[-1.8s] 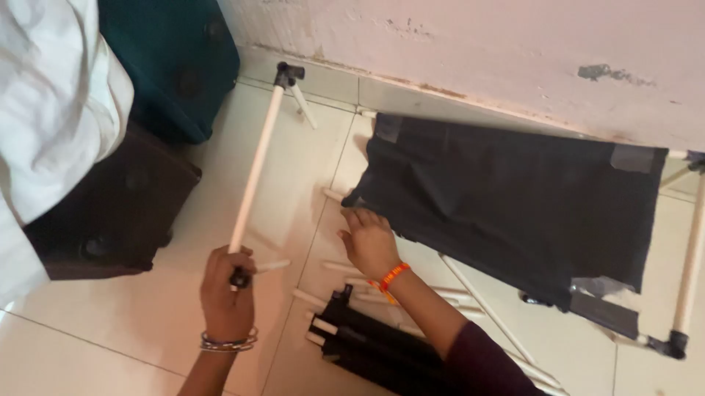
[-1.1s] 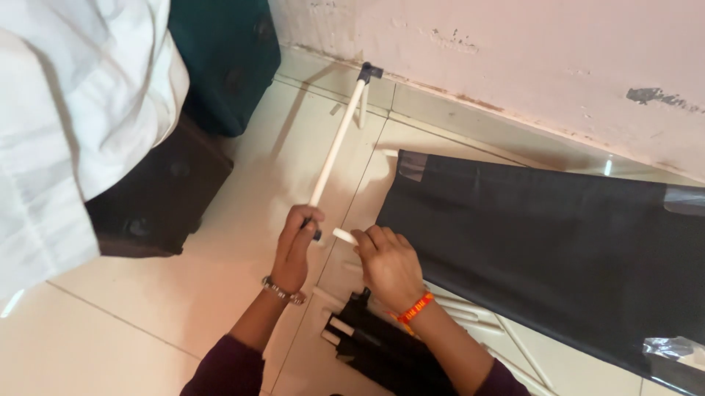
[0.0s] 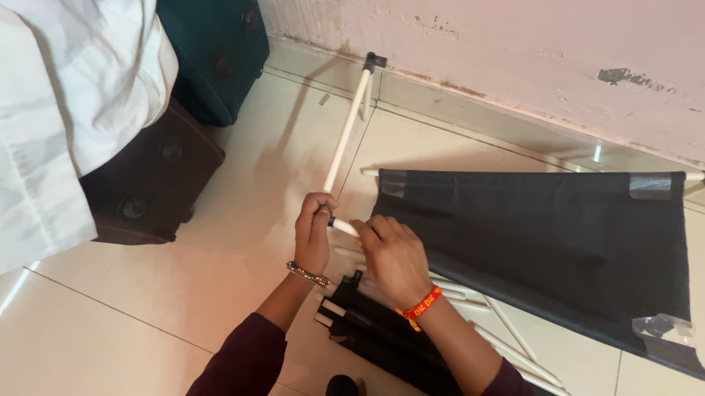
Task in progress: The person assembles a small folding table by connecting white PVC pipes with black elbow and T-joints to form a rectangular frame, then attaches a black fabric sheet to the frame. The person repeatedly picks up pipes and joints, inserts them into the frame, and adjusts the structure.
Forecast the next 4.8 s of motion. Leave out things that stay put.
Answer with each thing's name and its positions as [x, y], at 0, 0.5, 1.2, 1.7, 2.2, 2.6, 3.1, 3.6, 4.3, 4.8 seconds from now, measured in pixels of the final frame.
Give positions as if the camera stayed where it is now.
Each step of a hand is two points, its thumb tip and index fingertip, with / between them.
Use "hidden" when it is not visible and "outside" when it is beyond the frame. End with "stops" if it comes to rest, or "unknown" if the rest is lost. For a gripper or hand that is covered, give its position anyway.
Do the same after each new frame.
black fabric shelf with white rods: [534, 240] [529, 224] [492, 210] [503, 217] [504, 223] [504, 223] [504, 220] [494, 217] [482, 212] [486, 215]
white pipe side frame with black joints: [348, 134] [365, 131] [369, 129] [373, 135] [373, 145] [377, 136] stops
white pipe side frame with black joints: [695, 108] [695, 108] [695, 108] [695, 108] [695, 108] [695, 108] [695, 108] [695, 108] outside [687, 272]
left hand: [324, 212]/[333, 207] [334, 215]/[347, 206] [346, 215]/[343, 185] [349, 218]/[345, 186] [356, 223]/[346, 194] [360, 194]/[339, 165] [342, 171]/[343, 165] [372, 184]/[372, 170] [358, 163]/[352, 146] [309, 114]/[306, 108]
right hand: [361, 241]/[355, 222] [364, 239]/[360, 221] [375, 236]/[366, 220] [378, 241]/[368, 218] [493, 284]/[490, 252] [511, 243]/[518, 226] [447, 173]/[454, 157] outside [694, 188]/[699, 187] outside

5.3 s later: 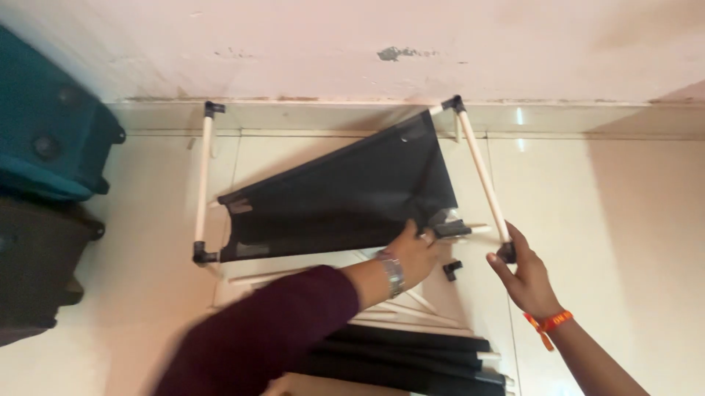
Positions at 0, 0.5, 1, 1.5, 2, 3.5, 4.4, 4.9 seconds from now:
black fabric shelf with white rods: [344, 200] [350, 205] [349, 210] [354, 209] [357, 205] [357, 195] [348, 191] [313, 191]
white pipe side frame with black joints: [483, 176] [490, 168] [496, 162] [498, 163] [500, 158] [511, 156] [504, 157] [487, 157]
left hand: [428, 263]/[437, 254] [465, 240]/[468, 233] [461, 255]/[469, 238] [466, 251]/[473, 237] [465, 251]/[475, 234] [466, 251]/[473, 240] [460, 258]/[476, 231] [183, 116]/[157, 77]
right hand: [489, 256]/[506, 222] [521, 233]/[511, 217] [533, 224]/[520, 209] [534, 228]/[527, 210] [535, 222]/[530, 205] [534, 228]/[533, 209] [511, 212]/[499, 218] [379, 226]/[382, 197]

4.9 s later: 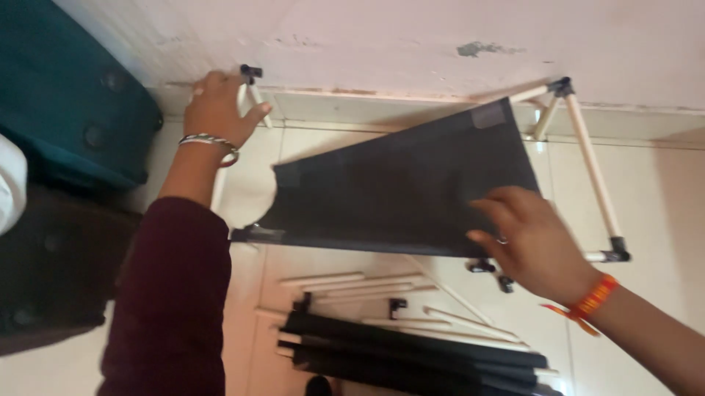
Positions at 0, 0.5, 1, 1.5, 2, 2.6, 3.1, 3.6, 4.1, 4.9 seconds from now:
black fabric shelf with white rods: [402, 192] [408, 201] [406, 194] [391, 184] [402, 186] [395, 185] [408, 182] [408, 175] stops
white pipe side frame with black joints: [224, 176] [236, 174] [242, 172] [247, 184] [249, 164] [240, 160] [256, 161] [254, 168] [246, 180] [258, 189]
white pipe side frame with black joints: [592, 165] [592, 165] hidden hidden hidden [596, 111] hidden hidden hidden hidden
left hand: [267, 110]/[245, 71] [267, 122]/[254, 71] [258, 120]/[255, 68] [266, 121]/[277, 106] [263, 121]/[274, 106] [262, 123]/[273, 101] [270, 115]/[257, 74] [249, 121]/[249, 80] [259, 135]/[245, 82] [280, 146]/[255, 90]
right hand: [475, 234]/[480, 203] [295, 172]/[297, 161] [330, 133]/[321, 122] [328, 115]/[319, 98] unknown

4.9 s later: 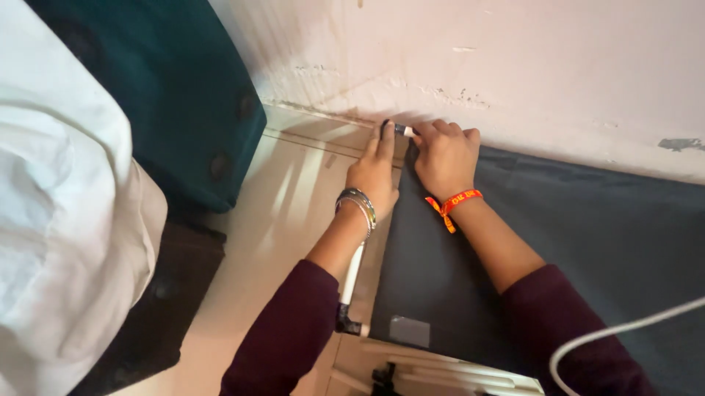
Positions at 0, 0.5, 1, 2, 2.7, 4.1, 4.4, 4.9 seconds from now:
black fabric shelf with white rods: [573, 270] [559, 262] [546, 256] [547, 260] [553, 267] stops
white pipe side frame with black joints: [365, 236] [356, 221] [335, 194] [337, 192] [344, 202] [363, 213] stops
left hand: [392, 186]/[385, 117] [379, 164]/[371, 105] [348, 188]/[332, 164] [343, 195]/[345, 175] [346, 248]/[346, 231] [391, 308]/[392, 275] outside [430, 337]/[420, 315]
right hand: [418, 136]/[416, 132] [462, 162]/[476, 121] outside outside outside unknown

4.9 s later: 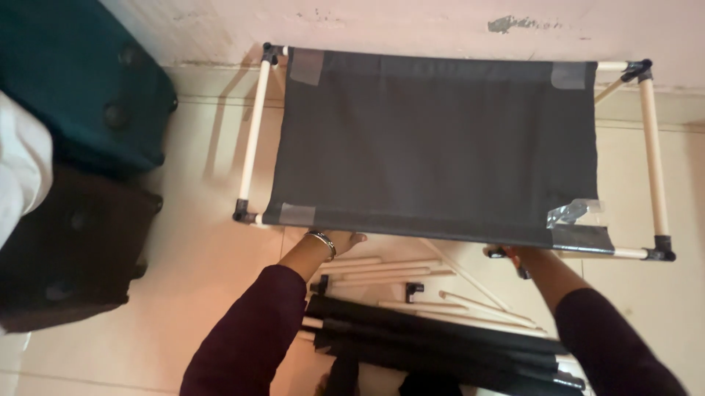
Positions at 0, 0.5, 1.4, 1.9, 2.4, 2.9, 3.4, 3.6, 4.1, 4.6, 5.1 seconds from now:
black plastic corner joint: hidden [370, 235] [359, 250] [355, 245] [355, 245] [355, 245] [355, 245] [355, 245] [355, 245] [338, 249] [337, 240]
short white pipe: hidden hidden hidden hidden [431, 249] [431, 249] [431, 249] [431, 249] [431, 249] [426, 250] [395, 255]
left hand: [366, 238]/[359, 226] [372, 271]/[379, 235] [352, 277]/[362, 237] [343, 268]/[357, 234] [341, 269]/[355, 235] [343, 265]/[355, 238] [341, 268]/[354, 232] [341, 265]/[352, 233] [333, 254]/[347, 231] [335, 260]/[344, 231] [340, 249]/[347, 233]
right hand: [475, 225]/[482, 207] [432, 254]/[444, 239] [396, 273]/[400, 242] [401, 276]/[402, 245] [482, 270]/[486, 241] [474, 268]/[478, 245] [429, 250]/[432, 234] [412, 254]/[414, 230] [428, 255]/[432, 235] [420, 257]/[423, 238] [397, 263]/[391, 249]

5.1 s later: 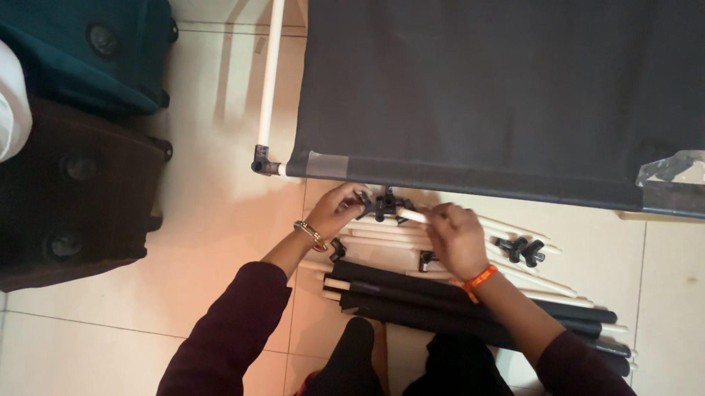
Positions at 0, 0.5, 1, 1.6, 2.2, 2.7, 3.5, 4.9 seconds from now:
black plastic corner joint: [362, 202] [370, 205] [374, 202] [388, 205] hidden hidden hidden hidden
short white pipe: [435, 221] [411, 230] [414, 229] [416, 232] hidden hidden hidden hidden
black plastic corner joint: [386, 205] [386, 205] [386, 205] [386, 205] [386, 205] [378, 210] [363, 210] [368, 215]
short white pipe: hidden [490, 227] [490, 227] [490, 227] [490, 221] [490, 218] [481, 225] [427, 232]
left hand: [361, 208]/[368, 191] [368, 206]/[374, 195] [372, 207]/[375, 191] [385, 212]/[389, 197] [368, 207]/[361, 191] [379, 226]/[377, 201] [374, 220]/[380, 207] [381, 216]/[392, 200]
right hand: [429, 226]/[423, 210] [403, 234]/[399, 213] [406, 230]/[404, 212] [413, 228]/[405, 232] [467, 189]/[468, 182] [471, 210]/[479, 193] [477, 231]/[477, 216] [423, 239]/[422, 228]

